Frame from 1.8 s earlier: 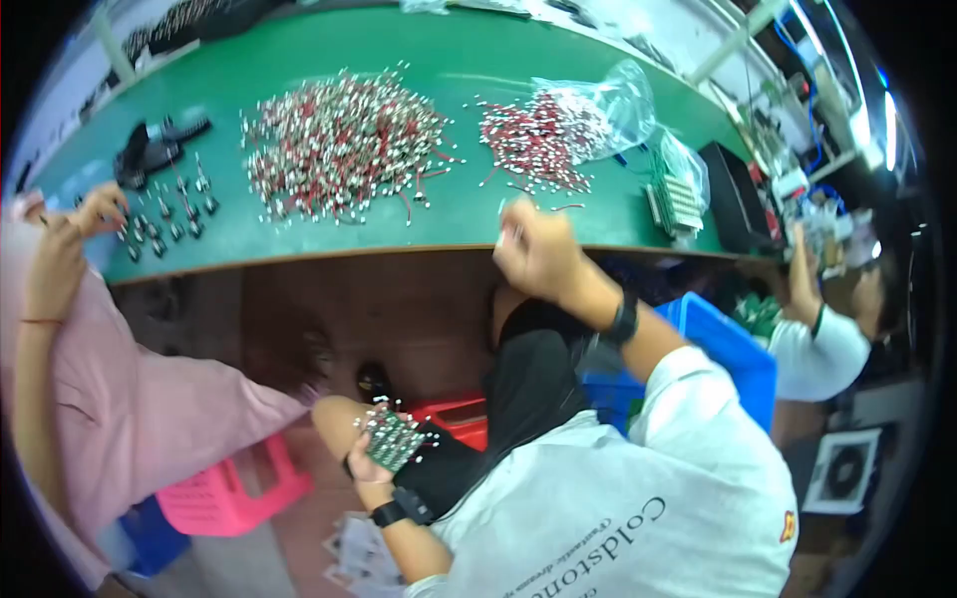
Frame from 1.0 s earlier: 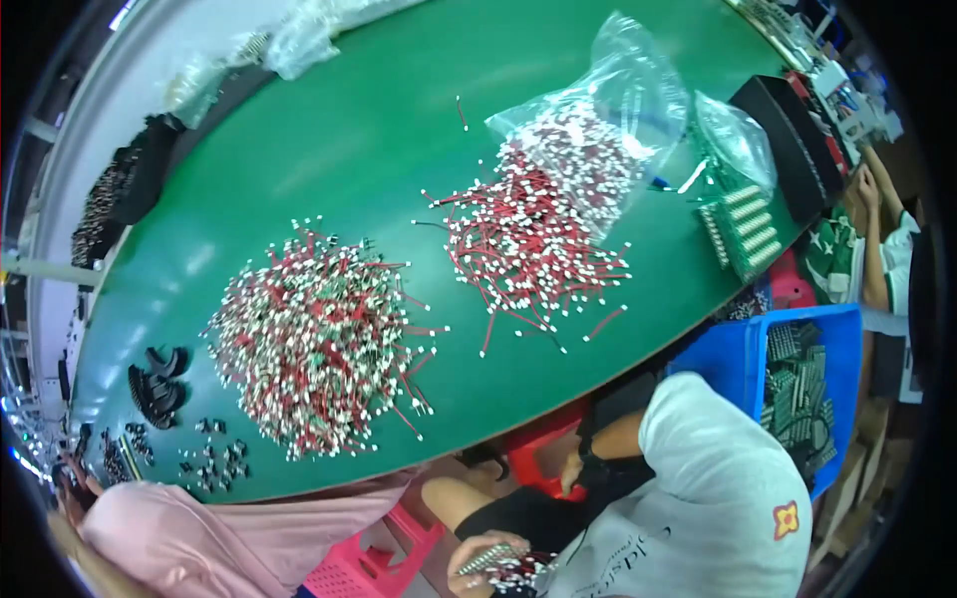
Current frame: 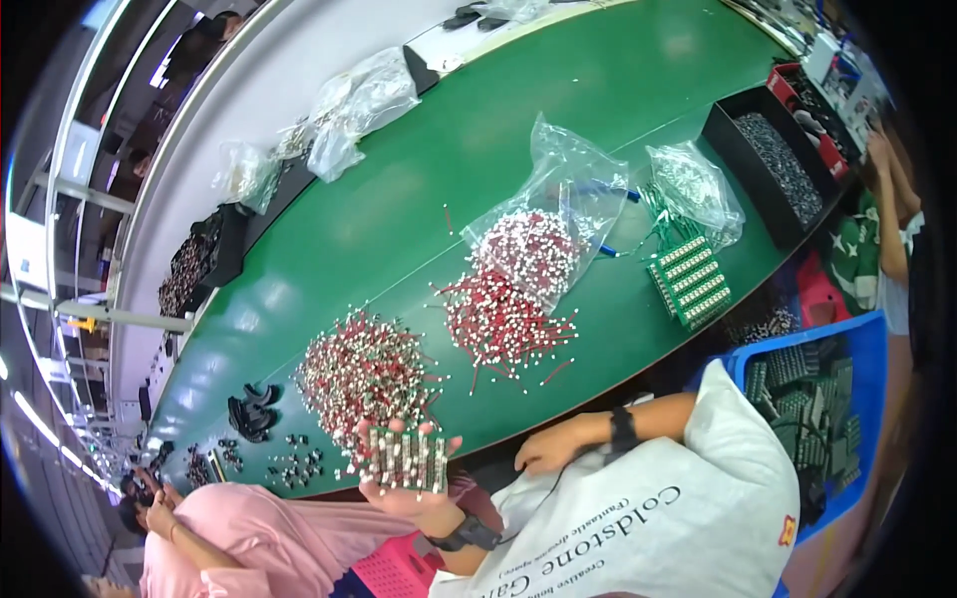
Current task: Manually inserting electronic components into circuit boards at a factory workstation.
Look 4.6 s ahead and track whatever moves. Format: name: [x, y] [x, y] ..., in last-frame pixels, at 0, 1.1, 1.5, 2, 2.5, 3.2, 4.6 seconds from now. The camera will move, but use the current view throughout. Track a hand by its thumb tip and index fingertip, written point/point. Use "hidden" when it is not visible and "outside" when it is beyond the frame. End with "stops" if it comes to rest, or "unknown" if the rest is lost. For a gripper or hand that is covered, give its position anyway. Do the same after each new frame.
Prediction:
green circuit board panel with red wires: [407, 460] [380, 417] [400, 416] [425, 404] [424, 407] hidden [405, 426]
red wire with white connectors: [449, 220] [374, 258] [459, 459] [446, 422] [446, 414] [450, 408] hidden
left hand: [359, 479]/[358, 424] [347, 429]/[369, 375] [351, 429]/[383, 368] [375, 462]/[399, 351] [390, 471]/[400, 354] unknown
right hand: [529, 474]/[519, 470] [378, 221]/[379, 224] [469, 461]/[447, 454] [452, 431]/[449, 421] [455, 426]/[449, 420] [462, 425]/[454, 420] [474, 388]/[471, 383]

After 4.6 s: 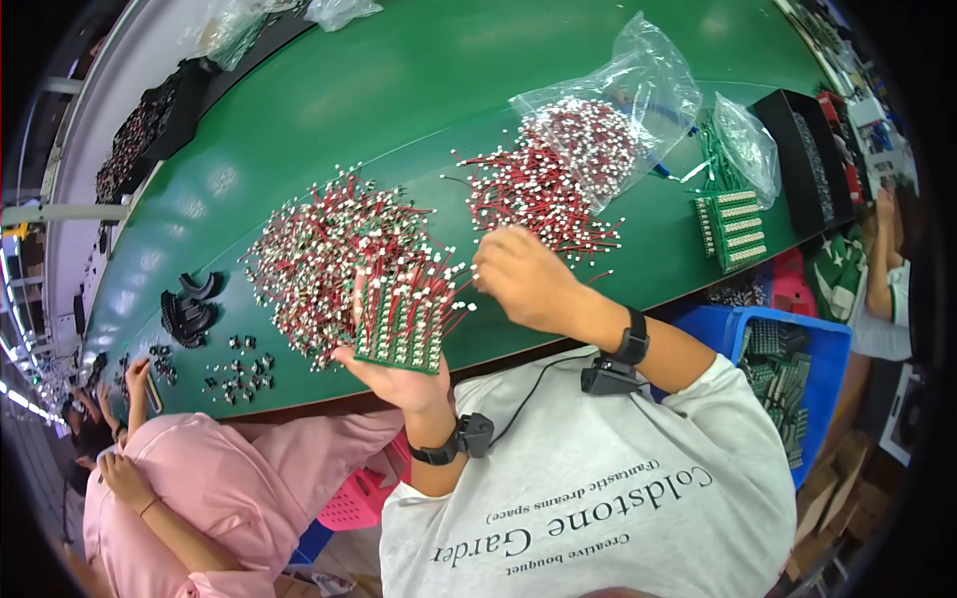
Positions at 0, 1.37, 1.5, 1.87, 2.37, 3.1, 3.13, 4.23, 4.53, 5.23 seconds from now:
green circuit board panel with red wires: [399, 330] [426, 304] [434, 302] [447, 303] [370, 321] [404, 310] [405, 309] [417, 313] [421, 318] [385, 332]
red wire with white connectors: [474, 274] [455, 318] [458, 318] [468, 312] hidden hidden hidden hidden hidden hidden
red wire with white connectors: hidden hidden hidden hidden [519, 274] [462, 303] [457, 307] [472, 316] [470, 323] hidden
left hand: [330, 358]/[361, 275] [366, 352]/[382, 250] [381, 350]/[386, 244] [400, 336]/[409, 243] [309, 352]/[324, 273] [339, 342]/[368, 263] [339, 342]/[367, 262] [349, 357]/[368, 256] [355, 355]/[377, 262] [326, 359]/[337, 284]
right hand: [487, 288]/[487, 280] [465, 338]/[469, 331] [470, 336]/[472, 330] [483, 327]/[483, 322] [531, 279]/[522, 267] [470, 336]/[462, 327] [470, 337]/[461, 329] [477, 341]/[468, 325] [479, 336]/[467, 327] [531, 256]/[523, 247]

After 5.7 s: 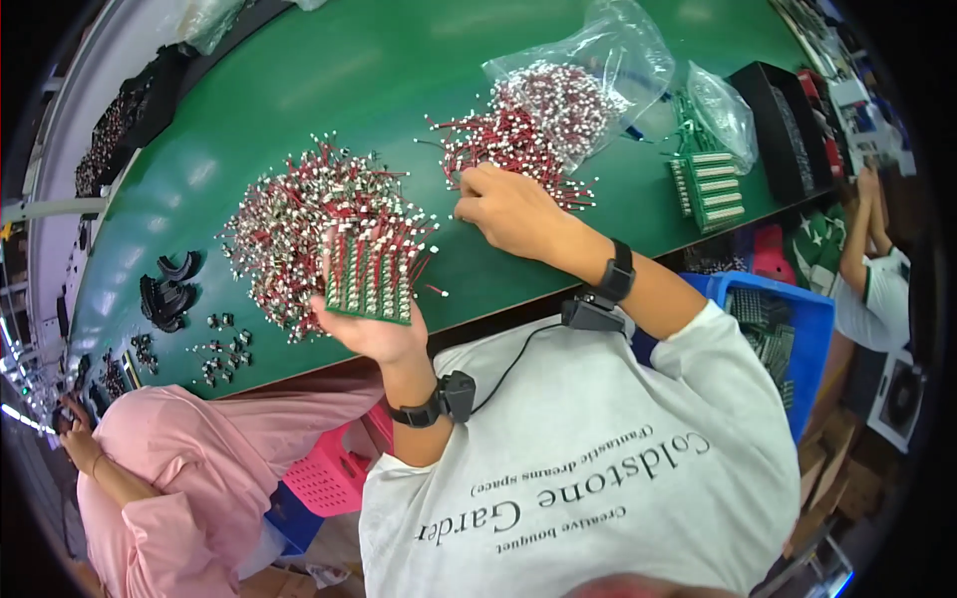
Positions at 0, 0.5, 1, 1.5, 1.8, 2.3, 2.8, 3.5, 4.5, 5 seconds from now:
green circuit board panel with red wires: [369, 280] [376, 271] [405, 254] [422, 244] [420, 248] [421, 254] [389, 261] [372, 273] [408, 220] [413, 226]
red wire with white connectors: [456, 215] [421, 301] [430, 280] [445, 270] [445, 274] [441, 273] hidden hidden hidden hidden
red wire with white connectors: hidden hidden hidden hidden hidden hidden hidden [467, 180] [472, 252] [449, 254]
left hand: [313, 312]/[336, 247] [314, 297]/[329, 227] [348, 290]/[360, 206] [373, 272]/[389, 192] [373, 277]/[387, 196] [389, 275]/[394, 204] [352, 278]/[360, 219] [319, 290]/[333, 229] [341, 238]/[355, 174] [352, 254]/[357, 181]
right hand: [481, 232]/[470, 228] [443, 286]/[431, 279] [441, 287]/[437, 276] [458, 282]/[458, 271] [453, 287]/[451, 276] [454, 284]/[445, 271] [446, 242]/[439, 232] [476, 180]/[481, 173] [487, 248]/[481, 239] [458, 263]/[459, 251]

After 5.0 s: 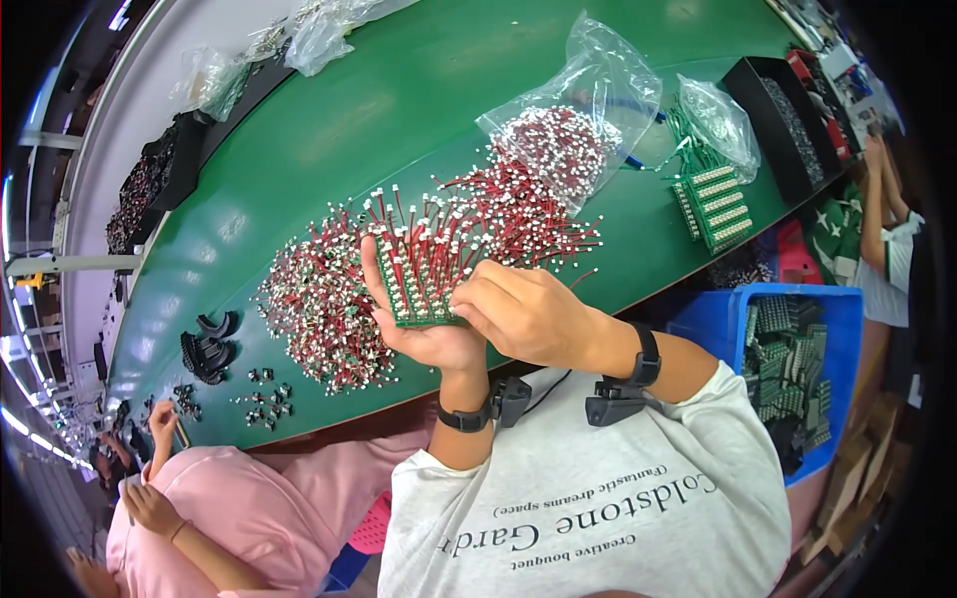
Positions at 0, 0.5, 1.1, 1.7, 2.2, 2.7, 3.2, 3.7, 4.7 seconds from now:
green circuit board panel with red wires: [420, 281] [419, 290] [417, 300] [418, 302] [429, 309] [374, 328] [364, 358] [374, 347] [395, 337]
red wire with white connectors: [455, 305] [442, 322] [458, 301] [473, 301] [477, 308] hidden hidden hidden hidden
red wire with white connectors: hidden hidden hidden hidden hidden hidden hidden [485, 229] [439, 374]
right hand: [465, 312]/[464, 302] [454, 335]/[450, 324] [468, 334]/[467, 323] [472, 329]/[468, 317] [473, 337]/[464, 330] [523, 260]/[517, 249] [523, 256]/[493, 234] [499, 237]/[496, 229] [452, 377]/[446, 372]

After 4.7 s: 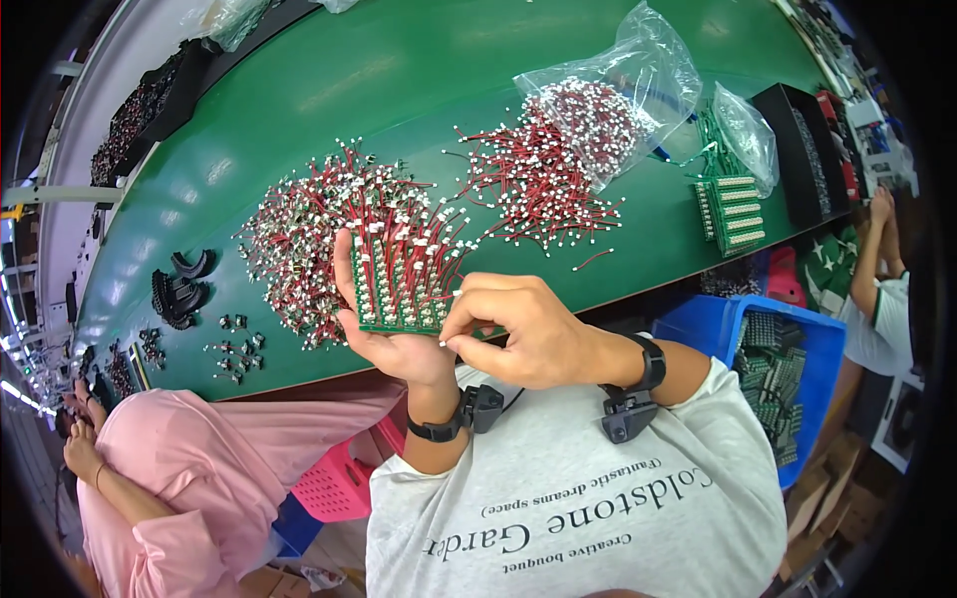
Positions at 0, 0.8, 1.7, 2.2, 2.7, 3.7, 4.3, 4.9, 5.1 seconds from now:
green circuit board panel with red wires: [399, 289] [418, 287] [385, 299] [415, 287] [425, 287] [445, 289] [443, 295] [417, 295] [349, 310]
red wire with white connectors: [447, 335] [465, 312] hidden hidden hidden hidden hidden hidden hidden
red wire with white connectors: [594, 257] [594, 257] [573, 255] [526, 358] [490, 311] [503, 306] [502, 310] [472, 307] hidden
left hand: [331, 313]/[340, 235] [361, 310]/[373, 222] [321, 307]/[344, 235] [344, 291]/[380, 218] [353, 302]/[370, 224] [383, 306]/[401, 219] [379, 312]/[395, 222] [348, 322]/[360, 235] [295, 335]/[297, 264]
right hand: [460, 340]/[456, 333] [458, 321]/[456, 308] [580, 254]/[572, 242] [543, 347]/[529, 348] [493, 329]/[495, 318] [496, 328]/[489, 316] [497, 326]/[490, 311] [508, 304]/[507, 294] [548, 241]/[539, 231]

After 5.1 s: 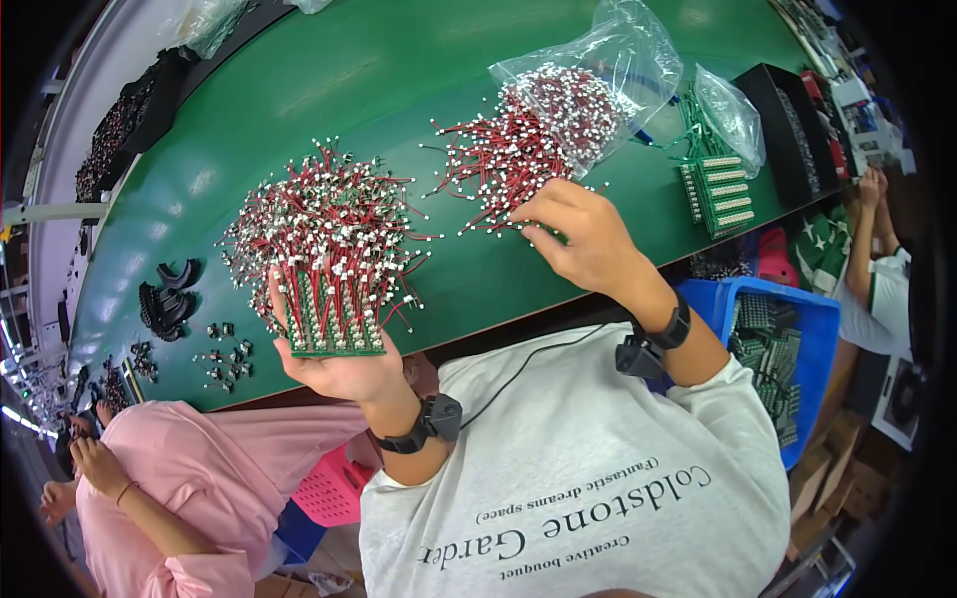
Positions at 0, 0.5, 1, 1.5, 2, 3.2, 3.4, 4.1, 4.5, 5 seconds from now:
green circuit board panel with red wires: [330, 312] [358, 308] [367, 287] [376, 288] [389, 290] [373, 296] [346, 304] [365, 301] [374, 295] [385, 278]
red wire with white connectors: hidden [453, 210] [426, 309] [426, 294] [430, 299] hidden hidden hidden hidden hidden
red wire with white connectors: hidden hidden hidden hidden hidden hidden [498, 181] [489, 168] [485, 173] [442, 320]
left hand: [278, 341]/[276, 268] [300, 332]/[304, 263] [308, 316]/[308, 244] [327, 322]/[318, 240] [345, 318]/[340, 232] [324, 323]/[326, 247] [292, 336]/[288, 265] [307, 327]/[308, 259] [315, 320]/[320, 249] [321, 303]/[325, 229]
right hand: [529, 231]/[520, 221] [459, 214]/[459, 207] [434, 302]/[436, 290] [431, 318]/[424, 307] [446, 324]/[439, 314] [471, 268]/[462, 257] [519, 194]/[505, 182] [505, 176]/[504, 168] [497, 176]/[487, 166] [454, 327]/[451, 319]

